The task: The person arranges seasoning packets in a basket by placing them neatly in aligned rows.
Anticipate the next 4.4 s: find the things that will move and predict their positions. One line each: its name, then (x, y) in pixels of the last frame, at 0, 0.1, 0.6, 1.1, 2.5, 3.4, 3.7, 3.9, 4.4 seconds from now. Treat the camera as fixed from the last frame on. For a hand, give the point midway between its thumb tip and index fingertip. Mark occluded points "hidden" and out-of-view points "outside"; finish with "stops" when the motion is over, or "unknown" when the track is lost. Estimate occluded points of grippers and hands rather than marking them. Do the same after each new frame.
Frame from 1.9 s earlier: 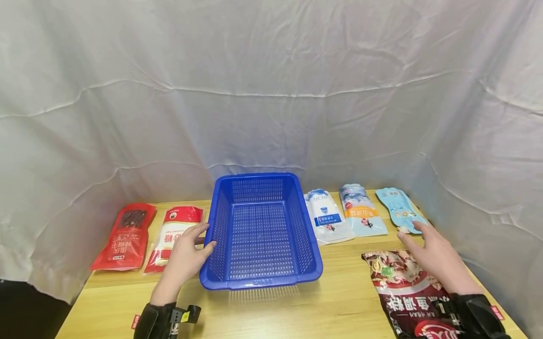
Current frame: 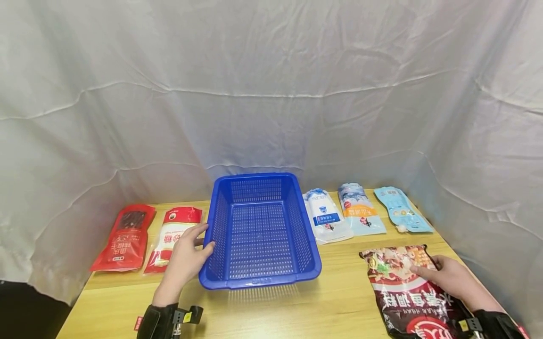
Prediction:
dark red fish seasoning packet: (411, 292) (409, 290) (407, 287) (404, 279) (323, 233) (337, 233) (338, 232) (338, 231) (340, 228)
left hand: (211, 233) (211, 233) (211, 233) (211, 232) (212, 233) (249, 224) (250, 223) (249, 215) (280, 211)
right hand: (421, 269) (420, 266) (419, 250) (418, 239) (348, 199) (347, 203) stops

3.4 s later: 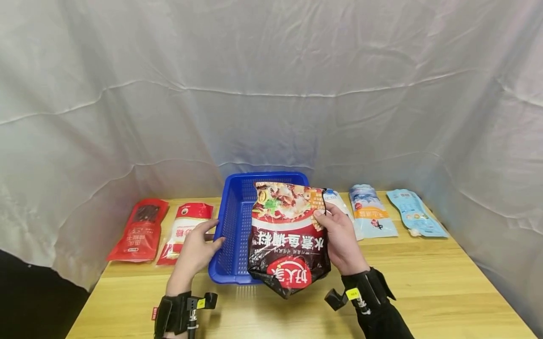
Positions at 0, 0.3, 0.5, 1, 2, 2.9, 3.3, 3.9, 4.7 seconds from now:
dark red fish seasoning packet: (288, 236) (289, 237) (289, 237) (287, 239) (279, 243) (290, 273) (291, 274) (290, 267) (287, 222)
left hand: (222, 229) (224, 227) (222, 220) (248, 215) (262, 223) (283, 249) (286, 250) (275, 241) (266, 230)
right hand: (318, 205) (317, 206) (317, 206) (317, 207) (312, 209) (312, 221) (305, 232) (309, 224) (327, 199)

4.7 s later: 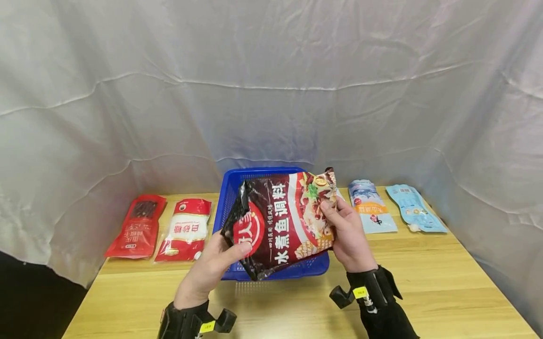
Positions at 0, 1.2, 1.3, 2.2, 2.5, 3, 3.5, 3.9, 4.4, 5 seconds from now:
dark red fish seasoning packet: (280, 222) (271, 236) (272, 244) (273, 253) (273, 241) (272, 218) (276, 203) (274, 202) (278, 222) (285, 236)
left hand: (257, 232) (248, 241) (248, 245) (247, 242) (239, 229) (243, 223) (254, 226) (250, 226) (245, 230) (254, 238)
right hand: (323, 196) (314, 201) (311, 207) (303, 231) (306, 223) (309, 210) (309, 208) (304, 209) (318, 203) (316, 214)

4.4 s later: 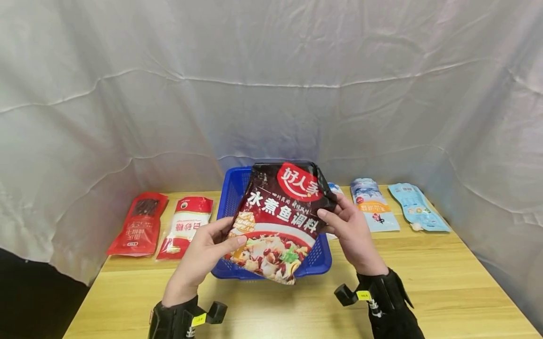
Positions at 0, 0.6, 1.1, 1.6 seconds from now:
dark red fish seasoning packet: (281, 220) (288, 235) (288, 221) (286, 184)
left hand: (248, 228) (257, 237) (255, 231) (237, 230)
right hand: (322, 202) (319, 213) (315, 194) (308, 169)

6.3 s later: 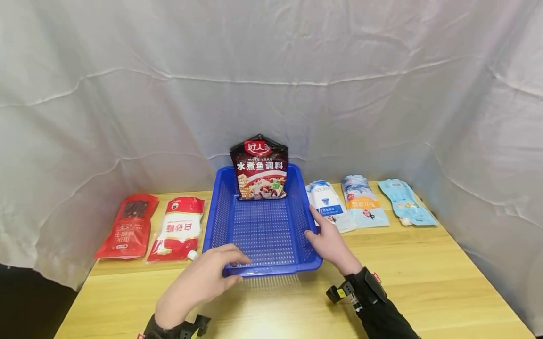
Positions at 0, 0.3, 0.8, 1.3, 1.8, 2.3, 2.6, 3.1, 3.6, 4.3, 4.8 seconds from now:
red and white sugar pouch with spout: (178, 229) (178, 229) (178, 229) (178, 229) (183, 229) (183, 229) (181, 228) (174, 230) (167, 223) (178, 211) (207, 212)
left hand: (248, 270) (241, 243) (192, 197) (175, 198) (174, 217) (178, 225) (175, 221) (166, 221) (156, 213) (165, 198) (197, 197)

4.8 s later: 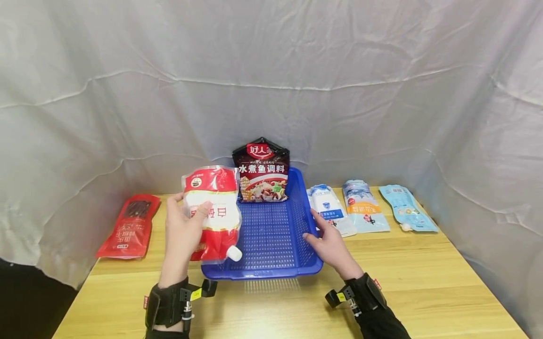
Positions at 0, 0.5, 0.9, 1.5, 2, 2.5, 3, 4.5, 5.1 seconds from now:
red and white sugar pouch with spout: (212, 214) (237, 224) (254, 229) (266, 233) (268, 234) (275, 245) (273, 256) (252, 217) (258, 216)
left hand: (199, 199) (227, 205) (243, 208) (254, 211) (254, 211) (251, 211) (252, 216) (214, 196) (222, 197)
right hand: (310, 220) (311, 211) (291, 211) (283, 215) (288, 215) (290, 221) (285, 229) (287, 217) (284, 220)

